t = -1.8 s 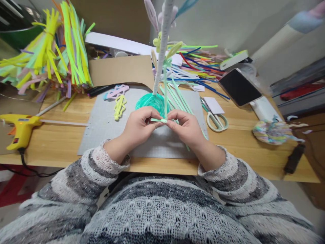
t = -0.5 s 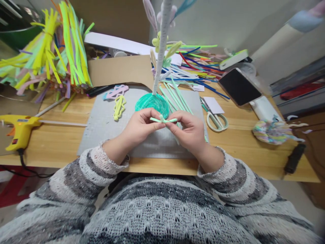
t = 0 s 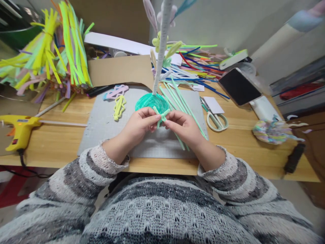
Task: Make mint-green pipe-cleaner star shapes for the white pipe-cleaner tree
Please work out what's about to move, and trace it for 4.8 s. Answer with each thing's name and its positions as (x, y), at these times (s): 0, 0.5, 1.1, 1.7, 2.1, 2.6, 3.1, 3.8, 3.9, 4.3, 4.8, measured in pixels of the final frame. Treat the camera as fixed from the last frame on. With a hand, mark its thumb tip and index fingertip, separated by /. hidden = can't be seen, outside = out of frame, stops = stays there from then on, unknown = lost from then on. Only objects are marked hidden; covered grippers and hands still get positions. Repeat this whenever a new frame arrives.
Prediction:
mint-green pipe-cleaner star: (162, 117) (161, 117) (158, 114) (164, 123) (163, 126) (164, 123) (164, 123) (163, 120) (164, 119) (164, 117) (161, 119)
left hand: (164, 116)/(155, 119) (164, 118)/(160, 119) (164, 115)/(157, 113) (167, 125)/(164, 126) (165, 126)/(163, 127) (165, 124)/(163, 125) (166, 124)/(163, 124) (167, 122)/(159, 120) stops
right hand: (164, 121)/(165, 123) (165, 121)/(164, 122) (160, 125)/(159, 124) (170, 121)/(167, 123) (172, 123)/(165, 123) (168, 127)/(164, 123) (169, 126)/(165, 126) (165, 125)/(169, 129) (164, 125)/(167, 127) (165, 121)/(166, 122) (161, 122)/(165, 124)

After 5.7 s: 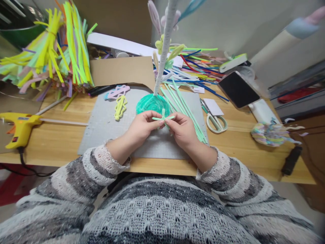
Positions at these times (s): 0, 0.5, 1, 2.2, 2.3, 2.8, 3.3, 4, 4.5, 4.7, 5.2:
mint-green pipe-cleaner star: (164, 119) (162, 117) (163, 117) (163, 118) (162, 117) (160, 115) (164, 122) (162, 117) (162, 119) (161, 120) (159, 114)
left hand: (168, 123)/(162, 119) (164, 120)/(158, 118) (168, 122)/(162, 116) (166, 117)/(162, 116) (167, 117)/(162, 117) (165, 116)/(160, 114) (166, 126)/(165, 124) (166, 117)/(161, 117) (166, 121)/(162, 120) (164, 120)/(161, 119) (163, 115)/(158, 114)
right hand: (164, 119)/(166, 123) (166, 121)/(165, 119) (165, 121)/(166, 120) (165, 120)/(166, 119) (165, 119)/(167, 119) (166, 122)/(167, 123) (169, 125)/(167, 127) (168, 120)/(167, 121) (167, 122)/(168, 127) (167, 123)/(168, 126) (165, 127)/(161, 127)

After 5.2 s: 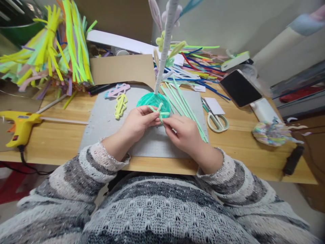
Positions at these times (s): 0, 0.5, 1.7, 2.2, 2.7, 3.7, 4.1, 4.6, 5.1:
mint-green pipe-cleaner star: (159, 113) (164, 123) (160, 118) (165, 120) (162, 118) stops
left hand: (163, 113)/(159, 112) (166, 124)/(163, 126) (165, 115)/(160, 119) (169, 121)/(161, 121) (166, 118)/(159, 119) (168, 120)/(162, 118) (168, 121)/(164, 120) (167, 116)/(164, 116) (168, 120)/(164, 117)
right hand: (166, 126)/(161, 126) (170, 119)/(170, 122) (165, 126)/(165, 130) (168, 128)/(165, 130) (167, 125)/(168, 131) (166, 120)/(167, 121) (166, 121)/(166, 122) (167, 116)/(168, 120) (167, 118)/(167, 121)

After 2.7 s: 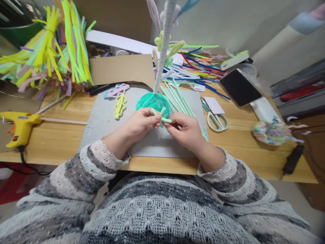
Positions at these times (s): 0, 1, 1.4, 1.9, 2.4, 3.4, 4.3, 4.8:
right hand: (166, 125)/(168, 131) (166, 120)/(166, 120) (165, 121)/(166, 122) (166, 116)/(167, 120) (166, 118)/(166, 120) (166, 121)/(168, 126) (168, 118)/(169, 121) (168, 119)/(167, 120)

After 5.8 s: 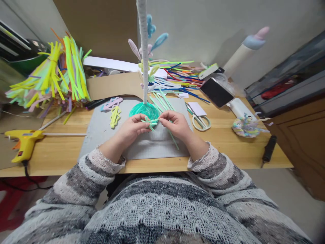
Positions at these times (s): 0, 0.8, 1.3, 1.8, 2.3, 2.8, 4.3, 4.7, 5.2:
mint-green pipe-cleaner star: (151, 123) (148, 133) (150, 132) (150, 129) (148, 127) (151, 126) (153, 125) (153, 126) (155, 127)
long mint-green pipe cleaner: (173, 138) (163, 118) (157, 127) (153, 122) (155, 117) (154, 116) (179, 126) (179, 126) (180, 128)
left hand: (152, 124)/(148, 121) (153, 126)/(150, 128) (154, 125)/(150, 125) (152, 122)/(149, 123) (149, 120)/(148, 116) (152, 123)/(150, 122) (154, 125)/(150, 125) (153, 127)/(151, 127) (151, 130)/(156, 130)
right hand: (159, 120)/(159, 121) (166, 124)/(162, 121) (177, 146)/(177, 145) (159, 126)/(151, 120) (157, 123)/(157, 125) (155, 123)/(153, 124) (152, 123)/(154, 124) (153, 123)/(155, 126) (154, 119)/(155, 125)

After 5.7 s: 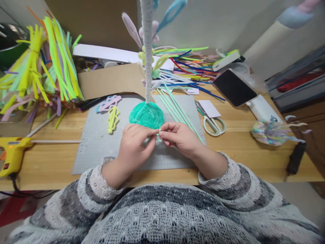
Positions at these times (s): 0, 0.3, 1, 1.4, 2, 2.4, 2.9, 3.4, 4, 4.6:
mint-green pipe-cleaner star: (158, 138) (159, 141) (151, 139) (158, 140) (160, 151) (162, 158) (159, 158) (155, 157) (156, 158) (162, 164)
long mint-green pipe cleaner: (160, 131) hidden hidden hidden (189, 167) (207, 154) (194, 187) (209, 148) (219, 202) (203, 138)
left hand: (154, 137)/(159, 134) (157, 140)/(164, 135) (155, 137)/(157, 137) (157, 138)/(156, 141) (159, 144)/(159, 146) (160, 153)/(158, 156) (162, 153)/(159, 157) (161, 158)/(159, 162) (159, 158)/(158, 161) (163, 159)/(163, 162)
right hand: (157, 133)/(160, 134) (159, 137)/(161, 137) (156, 139)/(161, 139) (157, 139)/(161, 142) (162, 146)/(164, 151) (164, 159)/(173, 164) (165, 158)/(172, 161) (165, 168)/(171, 174) (163, 166)/(169, 170) (164, 159)/(171, 161)

